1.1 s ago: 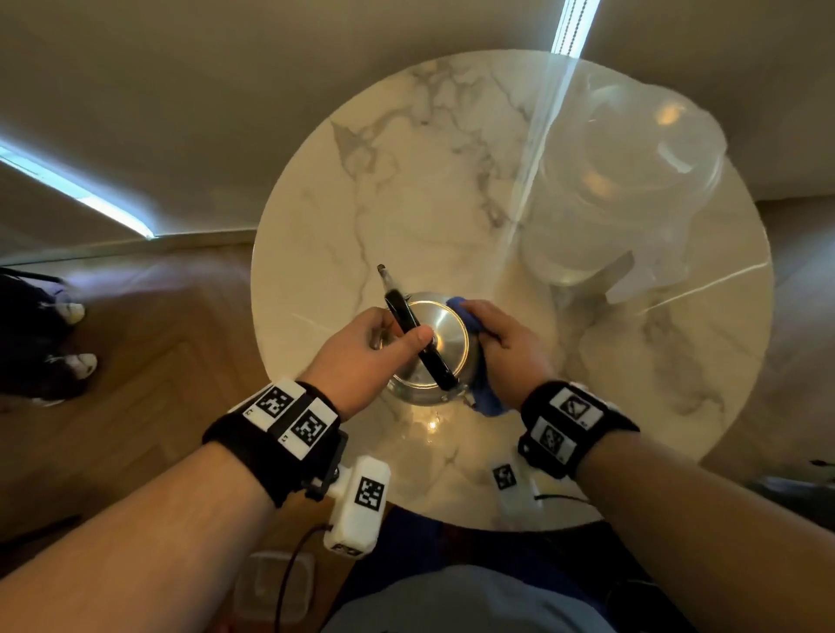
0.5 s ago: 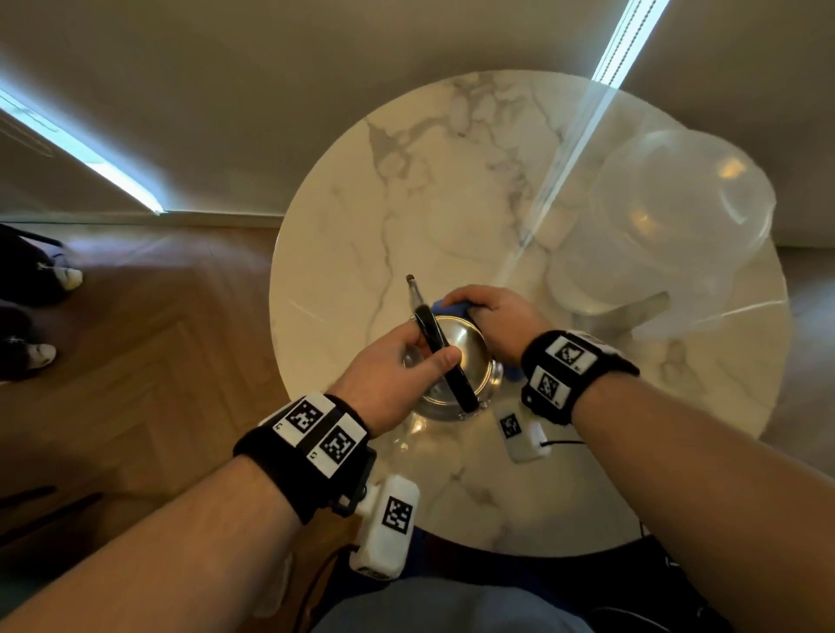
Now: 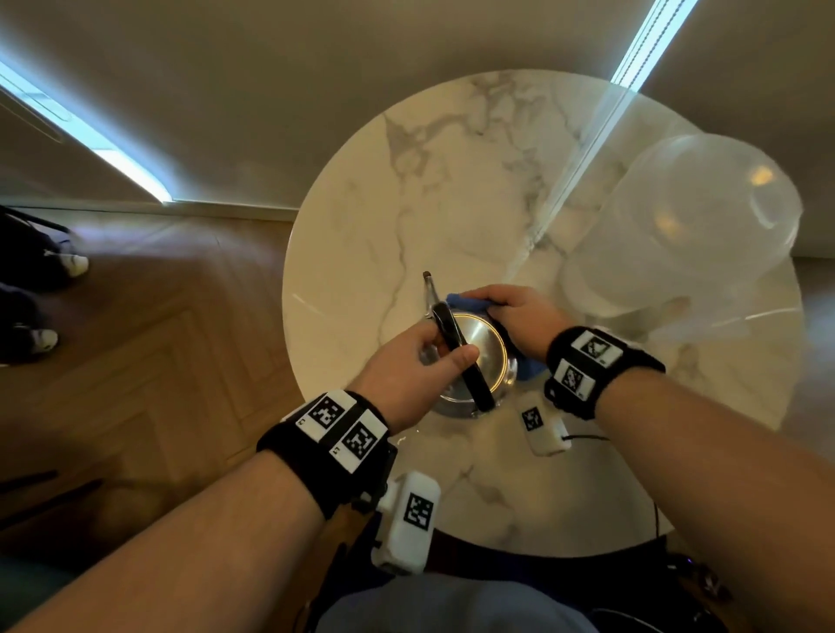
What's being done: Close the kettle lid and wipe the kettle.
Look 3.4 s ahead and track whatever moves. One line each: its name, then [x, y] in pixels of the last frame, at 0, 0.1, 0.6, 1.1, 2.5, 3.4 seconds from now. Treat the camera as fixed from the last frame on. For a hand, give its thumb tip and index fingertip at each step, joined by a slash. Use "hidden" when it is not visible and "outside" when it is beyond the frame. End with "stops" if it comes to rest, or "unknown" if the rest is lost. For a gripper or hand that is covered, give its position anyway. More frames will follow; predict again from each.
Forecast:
steel kettle with black handle: [467, 364] [464, 362] [462, 363] [470, 368] [494, 255] [517, 260]
blue cloth: [493, 326] [513, 346] [501, 340] [520, 393] [635, 444] [683, 415]
left hand: [472, 346]/[463, 338] [469, 348]/[462, 340] [468, 349]/[463, 343] [455, 345]/[457, 315] [505, 217]/[500, 185] [650, 497]/[663, 471]
right hand: [490, 310]/[460, 299] [514, 326]/[479, 307] [517, 403]/[485, 343] [532, 411]/[501, 358] [661, 421]/[647, 421] [703, 461]/[691, 438]

